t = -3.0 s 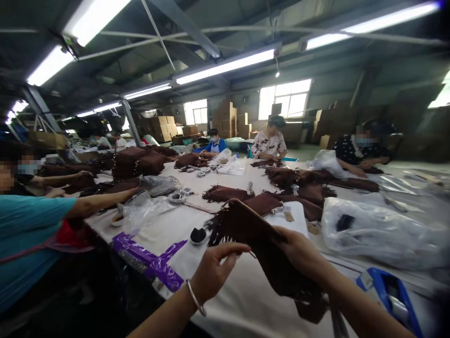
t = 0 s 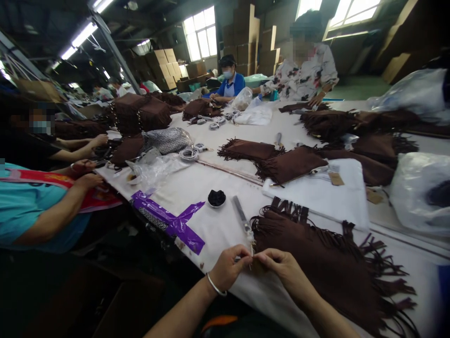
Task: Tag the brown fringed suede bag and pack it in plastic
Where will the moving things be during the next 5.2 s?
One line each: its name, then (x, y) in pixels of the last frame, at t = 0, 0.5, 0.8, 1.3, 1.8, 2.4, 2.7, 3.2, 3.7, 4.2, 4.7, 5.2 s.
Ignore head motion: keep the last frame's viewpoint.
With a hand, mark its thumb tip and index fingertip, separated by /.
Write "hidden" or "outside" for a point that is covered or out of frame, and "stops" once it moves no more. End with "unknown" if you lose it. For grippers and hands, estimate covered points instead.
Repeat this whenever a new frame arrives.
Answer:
brown fringed suede bag: (320, 260) (320, 260) (320, 260) (320, 260) (320, 260) (320, 260) (320, 260) (320, 260) (320, 260) (321, 250) stops
brown paper hang tag: (255, 264) (253, 262) (232, 233) (220, 230) (256, 214) (278, 237) (291, 249) (314, 273) hidden hidden hidden hidden
left hand: (252, 258)/(252, 263) (247, 250)/(248, 249) (232, 237)/(229, 242) (223, 233)/(222, 239) (257, 216)/(258, 216) (260, 232)/(261, 232) (306, 252)/(303, 251) (268, 259)/(262, 262) (272, 271)/(266, 270) (272, 275)/(273, 274) (279, 277)/(281, 276) (268, 270)/(273, 266)
right hand: (259, 254)/(257, 266) (253, 257)/(258, 267) (248, 241)/(243, 237) (239, 257)/(239, 257) (241, 224)/(237, 217) (260, 327)/(257, 315) (281, 318)/(284, 321) (318, 326)/(305, 317) (299, 292)/(295, 265) (309, 281)/(285, 261) (303, 299)/(291, 262) (311, 294)/(291, 267)

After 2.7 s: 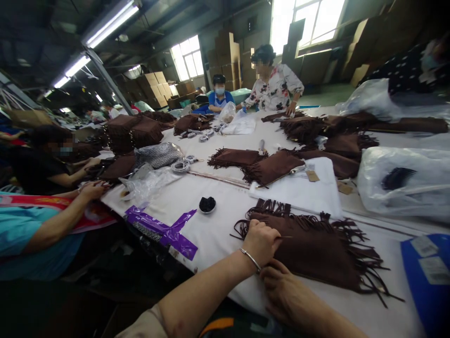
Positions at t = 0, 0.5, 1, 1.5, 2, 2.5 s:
brown fringed suede bag: (309, 249) (309, 249) (309, 249) (297, 238) stops
brown paper hang tag: (272, 242) (293, 261) hidden hidden hidden hidden
left hand: (284, 242)/(283, 242) (252, 252)/(248, 257) (258, 264)/(254, 265) (256, 267)/(259, 268) (263, 267)/(266, 268) (254, 263)/(258, 260)
right hand: (267, 306)/(269, 309) (299, 307)/(287, 302) (283, 282)/(279, 257) (292, 270)/(268, 253) (287, 288)/(273, 254) (295, 282)/(274, 259)

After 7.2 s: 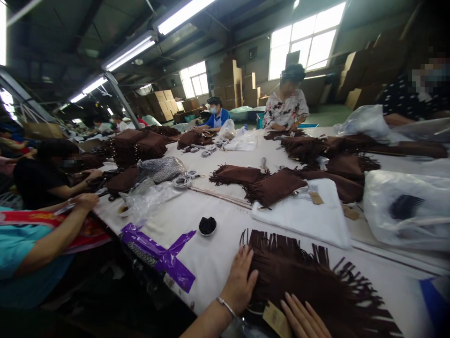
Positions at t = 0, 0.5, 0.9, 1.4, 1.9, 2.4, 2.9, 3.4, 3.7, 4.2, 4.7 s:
brown fringed suede bag: (306, 291) (298, 293) (296, 292) (300, 296) (289, 291) (291, 289) (292, 274) (294, 293) (294, 293) (299, 299) (298, 302)
left hand: (254, 270)/(252, 250) outside/(337, 324) outside/(356, 333) outside (241, 254)/(237, 250) (255, 235)/(261, 249) (283, 231)/(288, 242) (285, 298)/(297, 299) (257, 232)/(258, 232) (272, 260)/(276, 256) (264, 289)/(274, 275)

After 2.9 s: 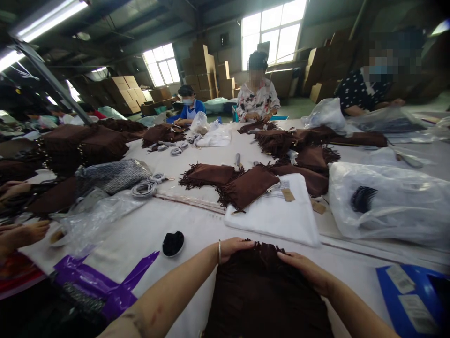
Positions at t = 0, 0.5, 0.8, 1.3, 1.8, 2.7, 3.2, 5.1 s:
brown fringed suede bag: (267, 296) (269, 324) (269, 324) (274, 332) (273, 336) (275, 337) (273, 333) (270, 300)
left hand: (255, 247)/(262, 257) outside (226, 253)/(229, 249) (244, 287)/(249, 277) (236, 327)/(246, 306) (239, 326)/(249, 321) (239, 328)/(251, 325) (182, 238)/(185, 234)
right hand: (279, 256)/(267, 261) (340, 320)/(311, 311) (352, 295)/(338, 306) (314, 304)/(301, 287) outside (319, 328)/(309, 313) (332, 307)/(331, 299) (248, 303)/(242, 286)

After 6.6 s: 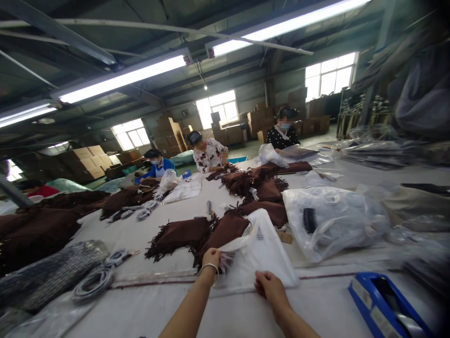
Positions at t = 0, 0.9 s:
left hand: (230, 252)/(227, 259) (229, 242)/(231, 243)

